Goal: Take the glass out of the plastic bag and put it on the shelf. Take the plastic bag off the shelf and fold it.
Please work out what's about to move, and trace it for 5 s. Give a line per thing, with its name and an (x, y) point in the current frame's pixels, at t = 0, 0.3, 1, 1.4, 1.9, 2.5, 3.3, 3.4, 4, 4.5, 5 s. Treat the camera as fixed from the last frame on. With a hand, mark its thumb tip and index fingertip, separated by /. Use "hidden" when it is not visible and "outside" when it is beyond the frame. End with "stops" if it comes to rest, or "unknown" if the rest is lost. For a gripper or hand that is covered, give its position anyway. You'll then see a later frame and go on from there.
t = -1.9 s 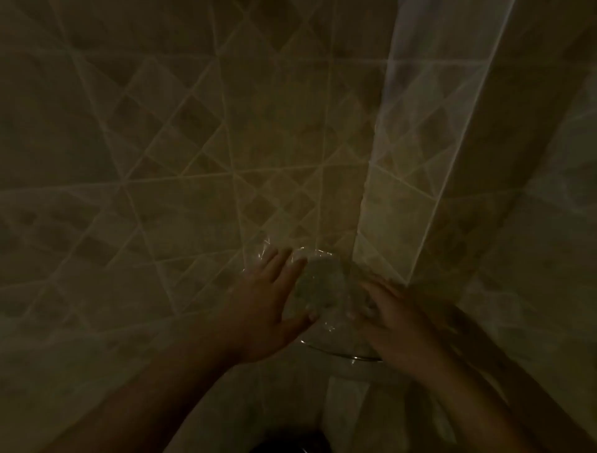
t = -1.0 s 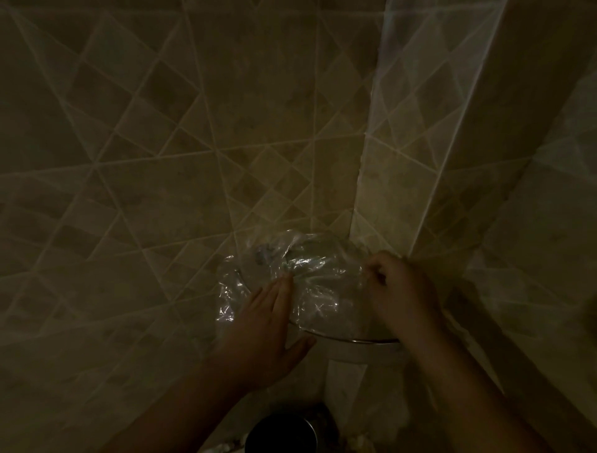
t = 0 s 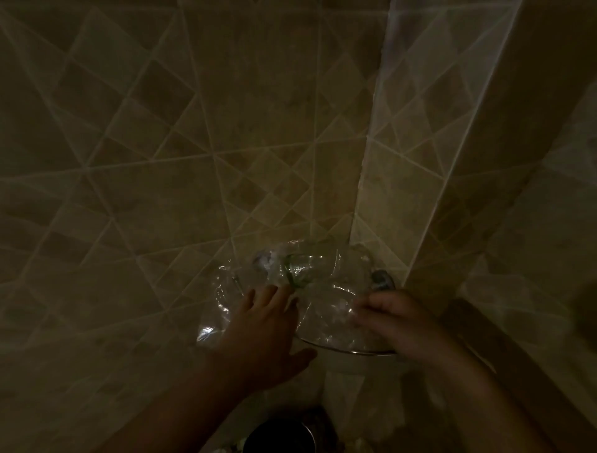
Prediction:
clear plastic bag: (294, 294) (297, 294) (321, 299) (291, 302) (287, 302) (305, 310) (302, 312) (301, 311) (301, 316) (305, 322) (311, 326)
green drinking glass: (311, 267) (311, 267) (311, 267) (311, 267) (311, 267) (350, 310) (299, 246) (301, 244) (307, 251) stops
clear drinking glass: hidden hidden (390, 211) (369, 225) (351, 240) (360, 246) stops
left hand: (317, 351)/(301, 293) (317, 355)/(302, 289) (324, 313)/(318, 242) (345, 307)/(333, 258) (325, 308)/(315, 253) (321, 335)/(319, 305) (323, 338)/(313, 319) (321, 339)/(313, 317) (311, 326)/(304, 281) (290, 300)/(279, 258) (299, 301)/(294, 276)
right hand: (341, 311)/(341, 318) (346, 303)/(353, 314) (382, 228)/(405, 242) (348, 244)/(355, 247) (347, 259)/(346, 243) (360, 316)/(361, 329) (306, 256)/(310, 248) (307, 256)/(310, 248) (328, 297)/(339, 260) (349, 336)/(349, 328) (333, 277)/(344, 231)

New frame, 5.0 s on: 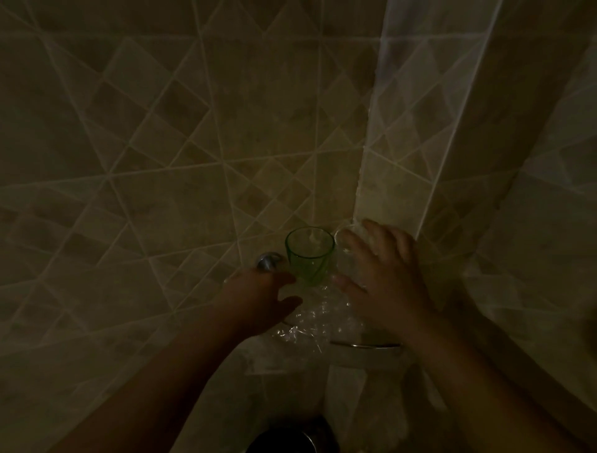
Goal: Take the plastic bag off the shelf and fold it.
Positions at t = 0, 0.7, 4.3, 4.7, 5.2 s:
clear plastic bag: (312, 322) (319, 322) (330, 303) (326, 304) (316, 342)
left hand: (302, 299)/(296, 276) (302, 333)/(295, 333) (306, 257)/(307, 254) (298, 256)/(302, 232) unknown
right hand: (333, 274)/(343, 232) (316, 262)/(315, 242) (354, 250)/(353, 250) (348, 246)/(343, 223) unknown

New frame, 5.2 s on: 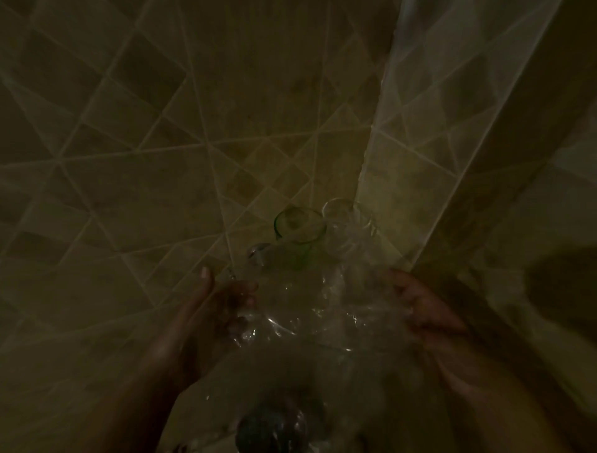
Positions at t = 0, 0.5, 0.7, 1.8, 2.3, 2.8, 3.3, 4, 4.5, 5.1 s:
clear plastic bag: (318, 349) (306, 405) (306, 420) outside (290, 436) (296, 424) (294, 407) outside outside outside

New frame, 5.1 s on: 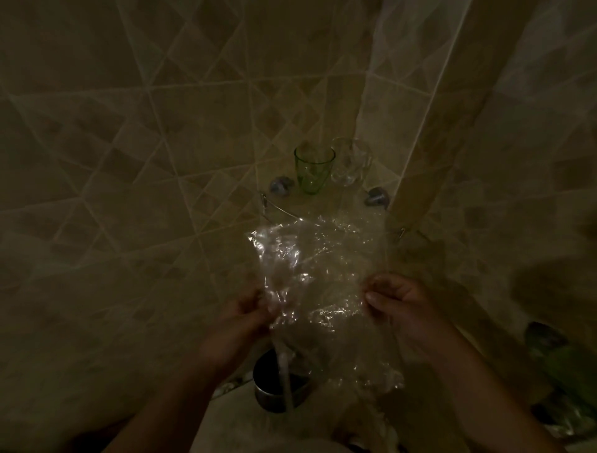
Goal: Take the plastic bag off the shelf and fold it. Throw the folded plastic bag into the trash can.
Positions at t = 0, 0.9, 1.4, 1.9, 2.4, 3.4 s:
clear plastic bag: (325, 299) (321, 343) (317, 318) (311, 314) (296, 349) (287, 379)
left hand: (281, 307)/(287, 289) (255, 292)/(270, 296) (262, 291)/(259, 268) (305, 338)/(319, 348) (289, 393)/(290, 387) (273, 390)/(275, 388)
right hand: (364, 298)/(359, 286) (383, 296)/(368, 305) (358, 309)/(355, 304) (341, 347)/(344, 347) (319, 376)/(316, 378) (303, 377)/(306, 378)

